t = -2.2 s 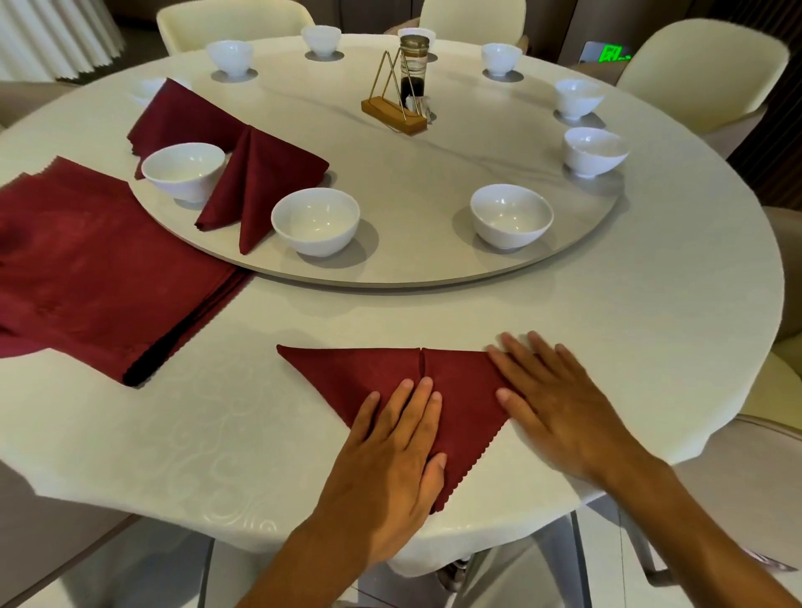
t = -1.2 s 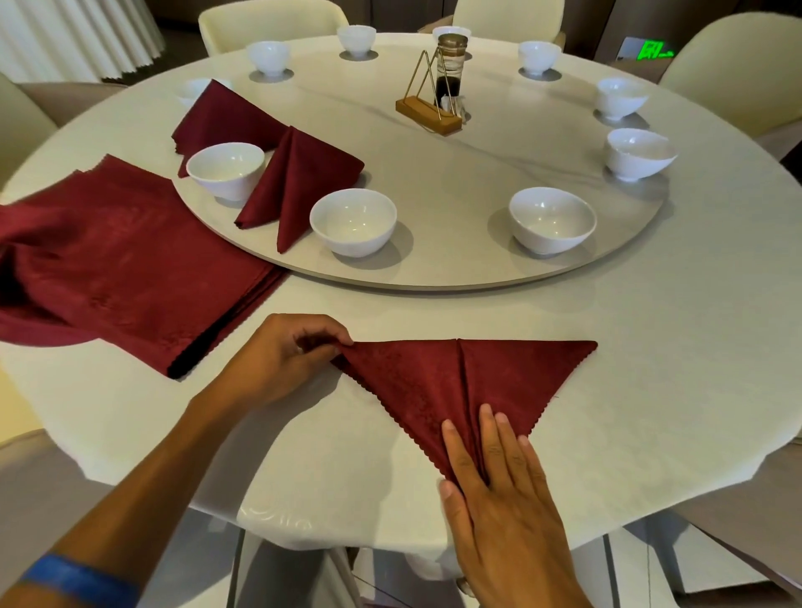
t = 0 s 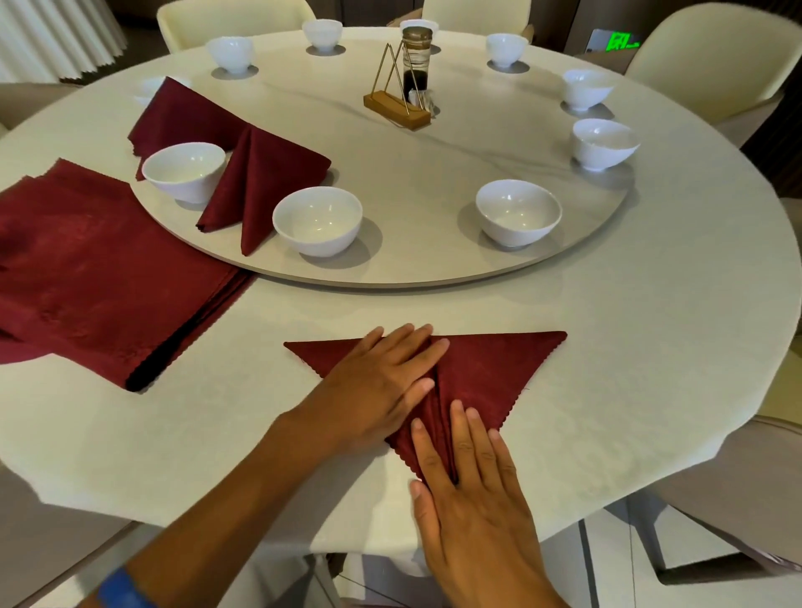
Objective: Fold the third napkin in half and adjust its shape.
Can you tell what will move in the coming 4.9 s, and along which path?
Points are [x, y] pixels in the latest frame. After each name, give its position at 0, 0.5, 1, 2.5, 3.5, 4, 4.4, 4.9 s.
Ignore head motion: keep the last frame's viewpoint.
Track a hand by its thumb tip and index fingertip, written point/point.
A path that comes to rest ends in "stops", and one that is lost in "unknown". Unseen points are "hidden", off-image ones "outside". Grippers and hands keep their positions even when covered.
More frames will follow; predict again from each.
dark red cloth napkin: [436, 386] [436, 386] [434, 382] [426, 384] [424, 382] [413, 387] [426, 400] [459, 357]
left hand: [429, 379]/[439, 340] [425, 360]/[452, 350] [421, 346]/[462, 334] [362, 434]/[358, 422] [421, 386]/[423, 338] [365, 405]/[367, 387] [396, 406]/[388, 392] [441, 376]/[428, 284]
right hand: [426, 466]/[433, 420] [426, 464]/[433, 420] [423, 470]/[425, 421] [522, 401]/[509, 380] [429, 385]/[435, 334] [454, 403]/[463, 346] [430, 410]/[440, 392] [479, 356]/[462, 342]

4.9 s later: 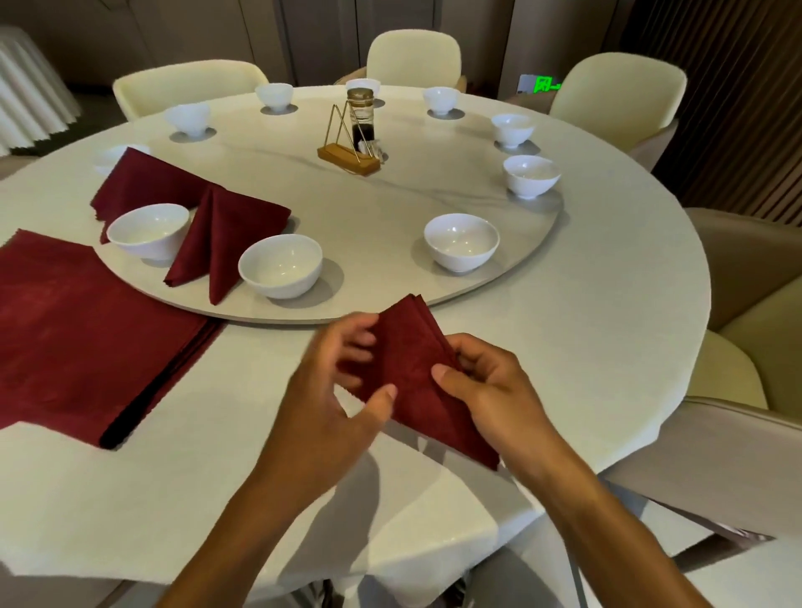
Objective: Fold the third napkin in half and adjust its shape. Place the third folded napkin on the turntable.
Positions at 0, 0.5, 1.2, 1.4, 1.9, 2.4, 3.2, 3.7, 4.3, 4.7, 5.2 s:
dark red cloth napkin: [414, 374] [401, 411] [399, 414] [386, 419] [399, 415] [411, 424] [381, 269] [372, 247] [373, 242] [211, 234] [211, 234]
left hand: [399, 392]/[379, 313] [384, 413]/[383, 356] [354, 427]/[362, 386] [356, 435]/[362, 388] [356, 423]/[361, 378] [364, 450]/[358, 401] [386, 283]/[368, 286] [361, 279]/[350, 283] [369, 294]/[355, 299] [413, 329]/[396, 291] [314, 337]/[283, 325]
right hand: [433, 371]/[416, 360] [433, 378]/[422, 377] [448, 388]/[449, 345] [401, 395]/[404, 350] [408, 368]/[420, 355] [408, 381]/[410, 379] [375, 224]/[388, 222] [399, 276]/[406, 283] [405, 287]/[420, 287] [454, 332]/[458, 309] [460, 284]/[467, 267]

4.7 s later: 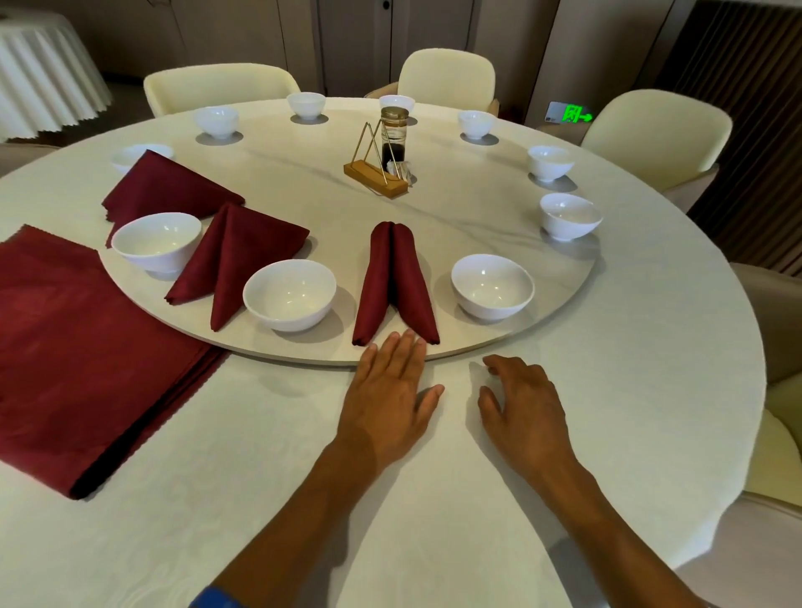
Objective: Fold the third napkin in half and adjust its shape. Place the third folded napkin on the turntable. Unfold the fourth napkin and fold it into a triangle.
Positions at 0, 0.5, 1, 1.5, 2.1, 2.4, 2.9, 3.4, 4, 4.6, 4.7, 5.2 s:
dark red cloth napkin: [73, 351] [73, 351] [73, 351] [39, 364] [163, 464] [325, 494] [354, 521] [379, 527] [405, 505] [410, 447] [414, 449] [414, 442]
left hand: [437, 384]/[419, 335] [325, 382]/[292, 361] [180, 386]/[169, 367] [165, 438]/[176, 451] [314, 552]/[325, 542] [251, 484]/[227, 432] [261, 513]/[263, 449] [296, 457]/[280, 405] [283, 388]/[283, 377] [304, 500]/[304, 460] [267, 463]/[255, 423] [183, 404]/[162, 386]
right hand: [480, 389]/[486, 362] [492, 337]/[499, 315] [414, 381]/[415, 331] [370, 403]/[384, 358] [434, 545]/[396, 559] [535, 540]/[514, 552] [490, 488]/[477, 483] [473, 422]/[482, 411] [526, 351]/[532, 352] [484, 448]/[474, 399] stops

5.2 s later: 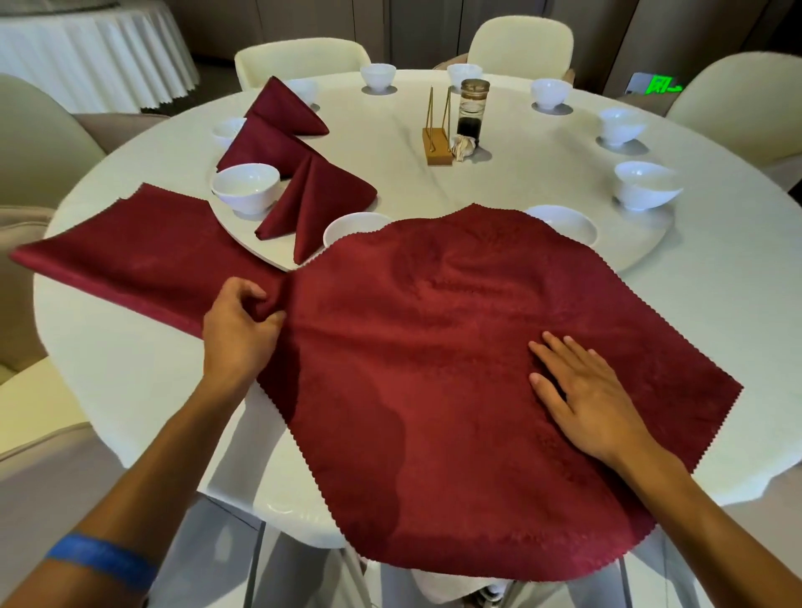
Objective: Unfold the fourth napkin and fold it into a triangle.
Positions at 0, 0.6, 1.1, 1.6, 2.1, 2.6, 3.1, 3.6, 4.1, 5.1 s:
dark red cloth napkin: [470, 376] [475, 381] [481, 378] [476, 358] [459, 354] [466, 360] [466, 377] stops
left hand: [283, 317]/[269, 300] [356, 570]/[414, 499] [369, 321]/[370, 307] [390, 428]/[400, 409] [413, 420]/[378, 397] [424, 441]/[450, 410] [430, 470]/[434, 422] [402, 310]/[389, 299] [396, 293]/[399, 282] [398, 302]/[402, 290]
right hand: [537, 377]/[530, 343] [609, 566]/[560, 487] [612, 338]/[611, 342] [548, 416]/[530, 371] [514, 357]/[517, 327] [592, 445]/[572, 420] [574, 440]/[563, 399] [470, 303]/[477, 275] [465, 300]/[470, 272] [493, 441]/[501, 412]

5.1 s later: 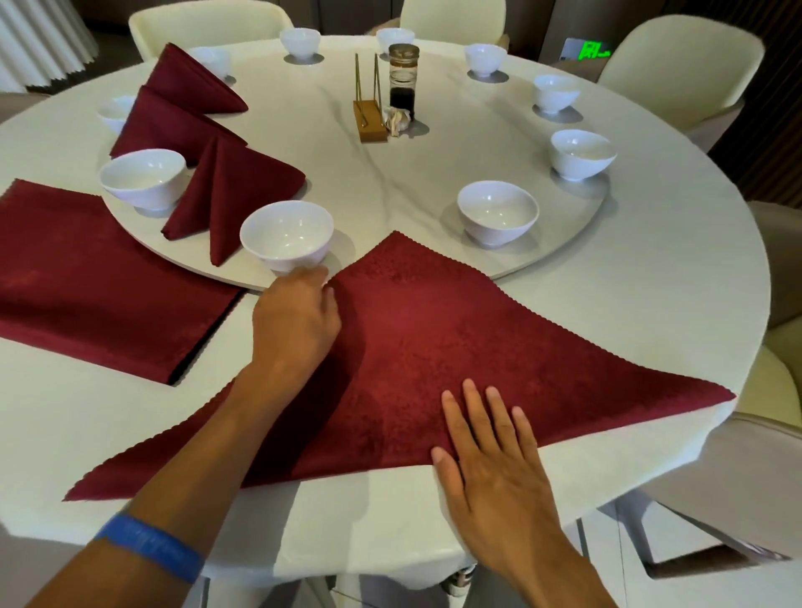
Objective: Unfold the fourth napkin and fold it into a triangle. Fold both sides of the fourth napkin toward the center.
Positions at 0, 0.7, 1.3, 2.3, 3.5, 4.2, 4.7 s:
dark red cloth napkin: [407, 376] [406, 369] [403, 363] [396, 372] [422, 366] [435, 361] [435, 368]
left hand: [331, 301]/[335, 287] [424, 450]/[419, 403] [425, 455]/[420, 406] [262, 479]/[255, 416] [227, 277]/[226, 257] [293, 343]/[289, 320] [301, 349]/[291, 336]
right hand: [444, 441]/[452, 406] [661, 390]/[668, 347] [611, 393]/[626, 360] [439, 429]/[457, 391] [401, 465]/[396, 449] [427, 424]/[426, 417] [430, 463]/[429, 446]

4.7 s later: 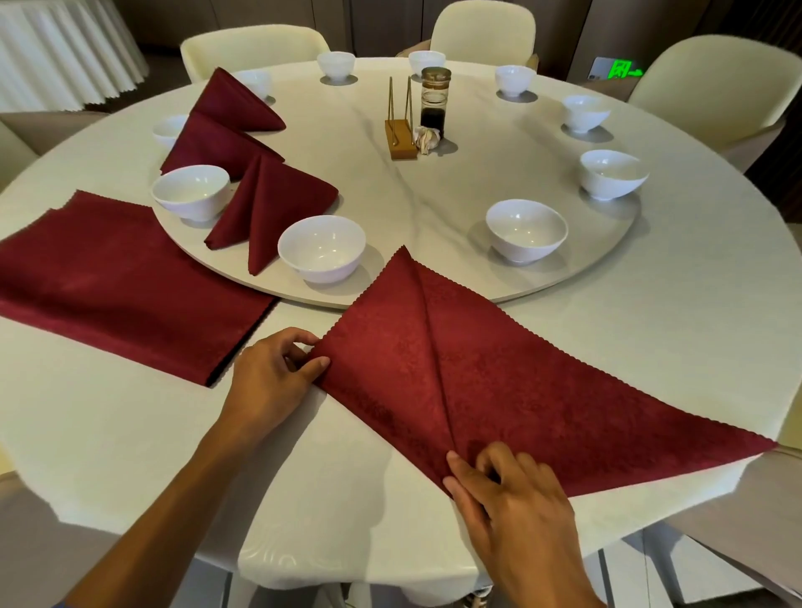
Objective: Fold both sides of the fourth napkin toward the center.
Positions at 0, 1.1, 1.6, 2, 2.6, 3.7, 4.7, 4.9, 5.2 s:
dark red cloth napkin: [461, 382] [456, 383] [456, 384] [455, 377] [438, 363] [430, 356] [432, 363] [431, 360] [430, 354]
left hand: [330, 357]/[321, 345] [332, 401]/[320, 349] [452, 482]/[439, 427] [475, 507]/[444, 429] [476, 508]/[454, 421] [466, 494]/[470, 458] [404, 472]/[426, 417] [407, 459]/[422, 412] [423, 437]/[459, 394]
right hand: [455, 477]/[453, 460] [454, 477]/[452, 461] [486, 506]/[464, 459] [741, 443]/[729, 428] [473, 253]/[458, 236] [478, 492]/[463, 435] [487, 461]/[457, 406] [483, 452]/[451, 402] [497, 414]/[470, 376]

